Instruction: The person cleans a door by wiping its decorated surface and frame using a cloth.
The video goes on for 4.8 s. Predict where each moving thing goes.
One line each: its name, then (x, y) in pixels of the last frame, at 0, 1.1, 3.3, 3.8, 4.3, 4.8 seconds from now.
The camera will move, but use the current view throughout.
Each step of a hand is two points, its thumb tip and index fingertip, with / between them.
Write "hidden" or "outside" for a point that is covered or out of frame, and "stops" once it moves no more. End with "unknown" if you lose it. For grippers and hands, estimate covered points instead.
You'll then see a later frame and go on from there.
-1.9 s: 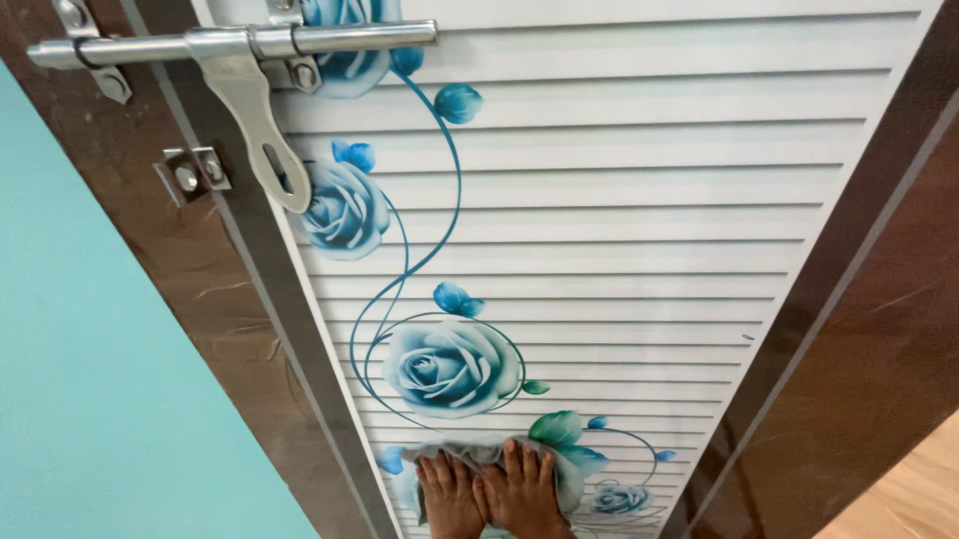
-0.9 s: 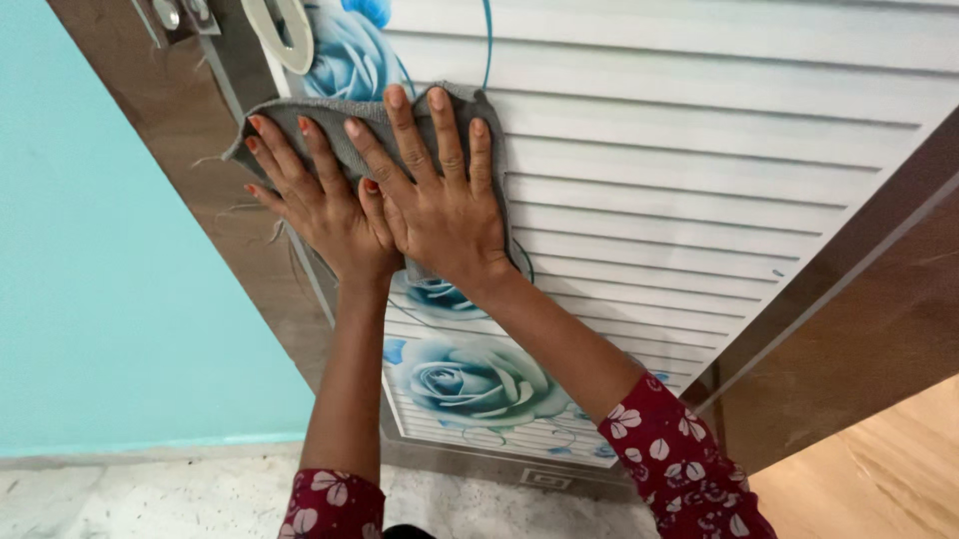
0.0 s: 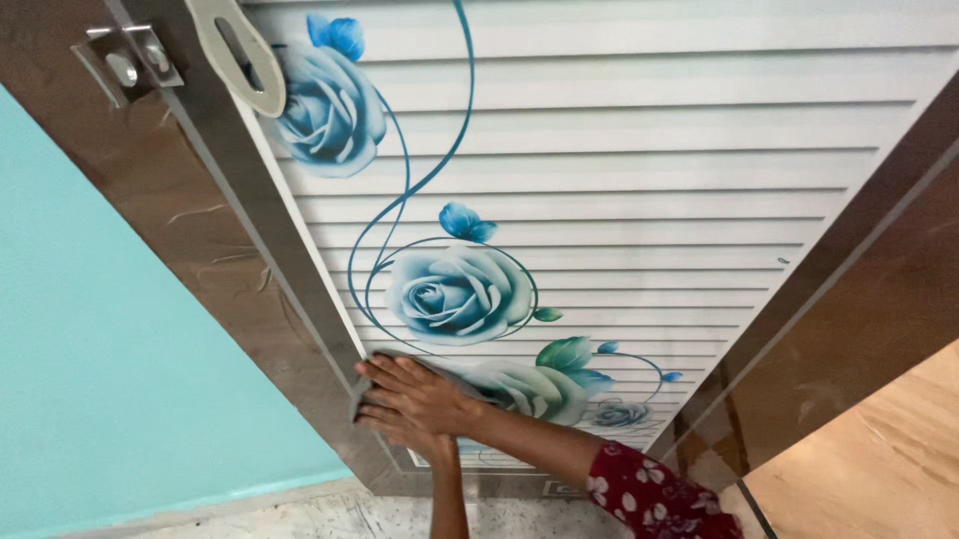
grey cleaning cloth: (405, 392) (754, 116) outside outside (698, 423) (816, 24)
left hand: (426, 379)/(363, 393) (750, 129)/(744, 45) outside outside (674, 426)/(709, 391) (785, 42)/outside
right hand: (381, 410)/(361, 387) (787, 102)/(840, 9) outside outside (707, 411)/(762, 387) outside

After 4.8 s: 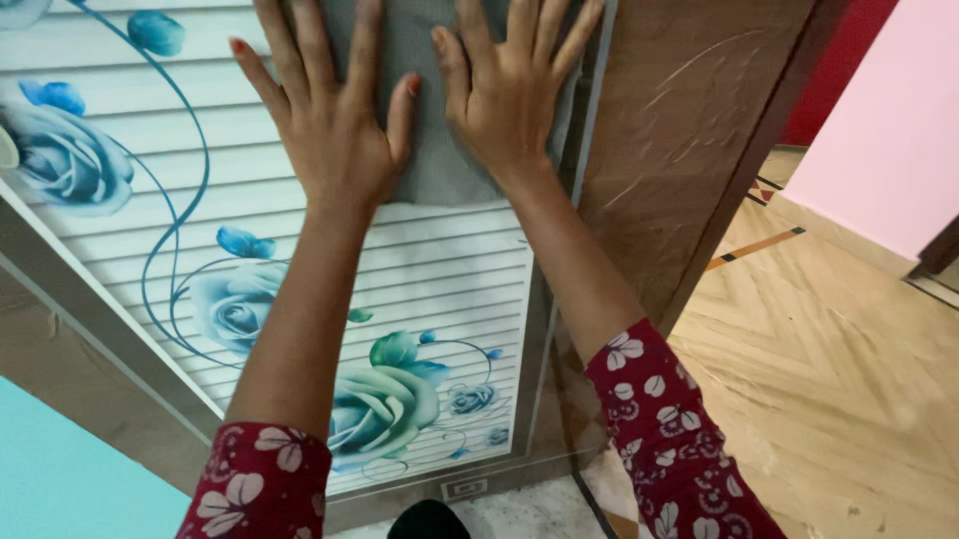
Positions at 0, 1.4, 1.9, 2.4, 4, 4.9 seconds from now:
grey cleaning cloth: (442, 82) (412, 239) (420, 383) (401, 397) (604, 65) (102, 296)
left hand: (422, 96)/(385, 20) (397, 259)/(357, 220) (406, 390)/(389, 370) (392, 402)/(382, 375) (326, 376)/(186, 345) (320, 373)/(216, 345)
right hand: (451, 48)/outside (413, 218)/(414, 173) (414, 371)/(412, 348) (398, 392)/(398, 371) (583, 46)/outside (58, 338)/(12, 272)

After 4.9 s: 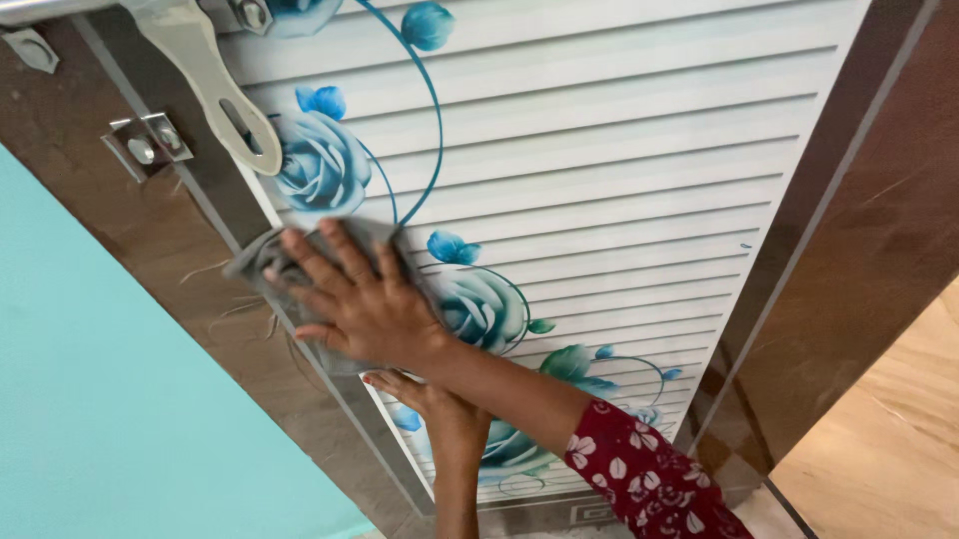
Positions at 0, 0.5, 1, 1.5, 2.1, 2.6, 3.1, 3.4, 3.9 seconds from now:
grey cleaning cloth: (333, 292) (542, 295) (883, 281) (658, 379) (419, 470) (677, 436) (794, 370) (733, 337) (440, 310)
left hand: (489, 377)/(406, 343) (510, 380)/(406, 338) (509, 378)/(403, 331) (510, 373)/(403, 334) (497, 369)/(396, 342) (498, 363)/(394, 335) (501, 367)/(398, 334) (503, 365)/(400, 333) (491, 375)/(400, 338)
right hand: (299, 328)/(275, 268) (506, 317)/(502, 278) (858, 277)/(921, 243) (628, 367)/(686, 356) (429, 499)/(400, 477) (637, 444)/(640, 423) (763, 358)/(808, 329) (697, 329)/(744, 303) (420, 323)/(392, 295)

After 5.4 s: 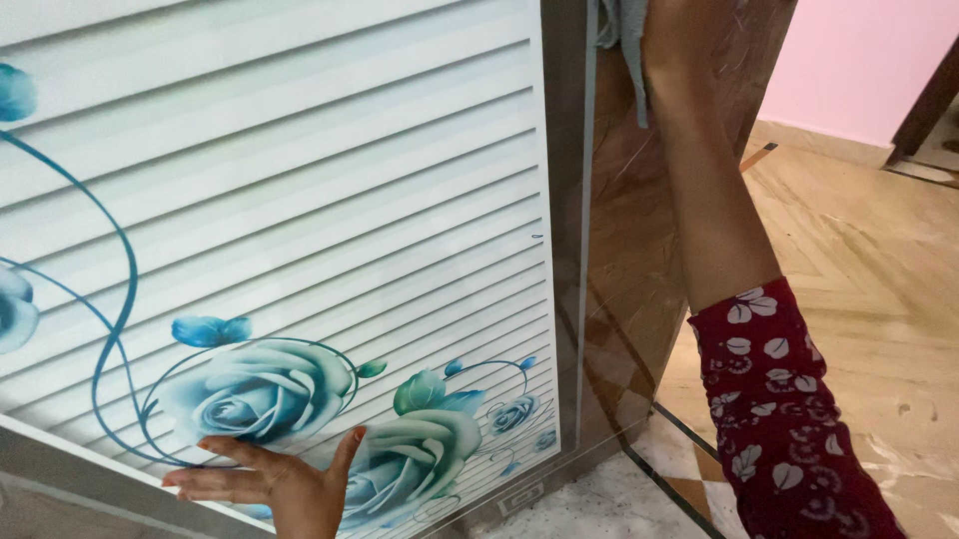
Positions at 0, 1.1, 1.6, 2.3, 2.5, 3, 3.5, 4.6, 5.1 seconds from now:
grey cleaning cloth: (637, 33) (223, 274) (293, 343) (670, 204) (630, 243) (343, 407) (380, 468) (346, 392) (239, 143)
left hand: (359, 435)/(203, 442) (364, 430)/(214, 437) (361, 429)/(210, 440) (364, 418)/(210, 425) (366, 415)/(214, 424) (327, 446)/(191, 428) (333, 448)/(196, 429) (346, 435)/(205, 432) (357, 436)/(200, 436)
right hand: outside (148, 316)/(129, 245) (269, 382)/(220, 360) (647, 189)/(685, 151) (614, 228)/(650, 198) (298, 441)/(285, 407) (393, 485)/(359, 479) (327, 422)/(298, 405) (227, 213)/(158, 135)

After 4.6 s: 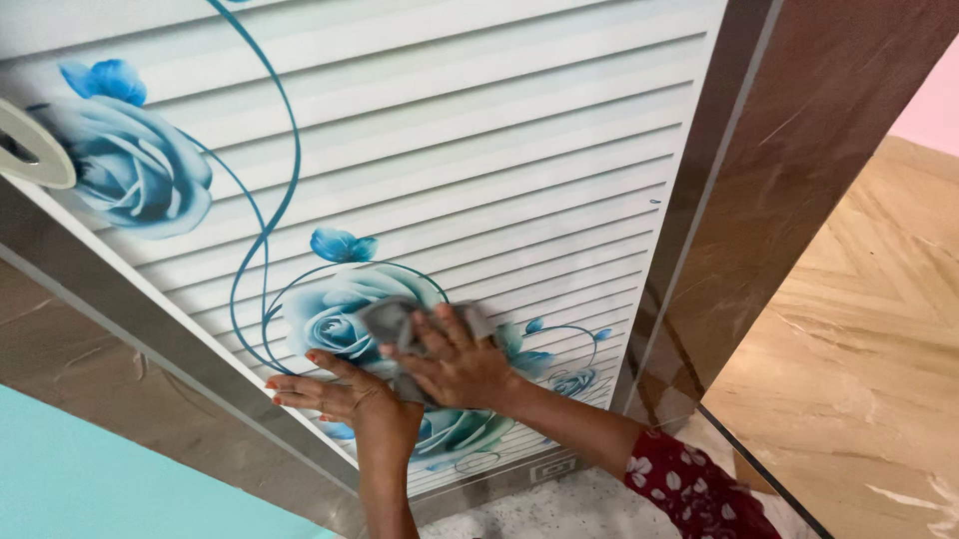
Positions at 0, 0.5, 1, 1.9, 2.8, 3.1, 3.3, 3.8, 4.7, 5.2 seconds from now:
grey cleaning cloth: (432, 341) (410, 74) (323, 160) (176, 306) (717, 221) (749, 246) (687, 283) (532, 389) (578, 481) (466, 528)
left hand: (418, 384)/(304, 353) (429, 386)/(300, 355) (431, 386)/(296, 353) (426, 382)/(324, 360) (432, 382)/(300, 353) (432, 378)/(302, 351) (430, 379)/(307, 354) (433, 460)/(382, 424) (515, 485)/(501, 461) (447, 500)/(458, 501)
right hand: (408, 366)/(391, 344) (380, 143)/(349, 53) unknown

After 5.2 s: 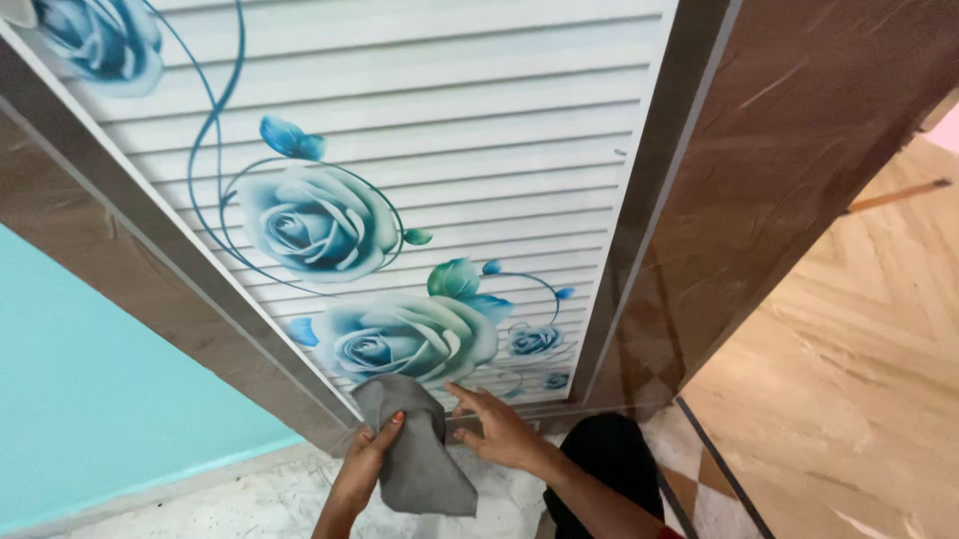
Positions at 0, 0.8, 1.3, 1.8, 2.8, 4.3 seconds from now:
grey cleaning cloth: (415, 446) (446, 363) (449, 339) (432, 296) (435, 315) (437, 323)
left hand: (401, 417)/(414, 423) (417, 362)/(417, 361) (411, 348)/(392, 336) (410, 313)/(394, 303) (389, 322)/(387, 321) (446, 335)/(438, 316)
right hand: (455, 431)/(450, 372) (515, 347)/(510, 335) (506, 328)/(512, 322) (463, 303)/(454, 281) (442, 320)/(455, 289) (452, 316)/(443, 290)

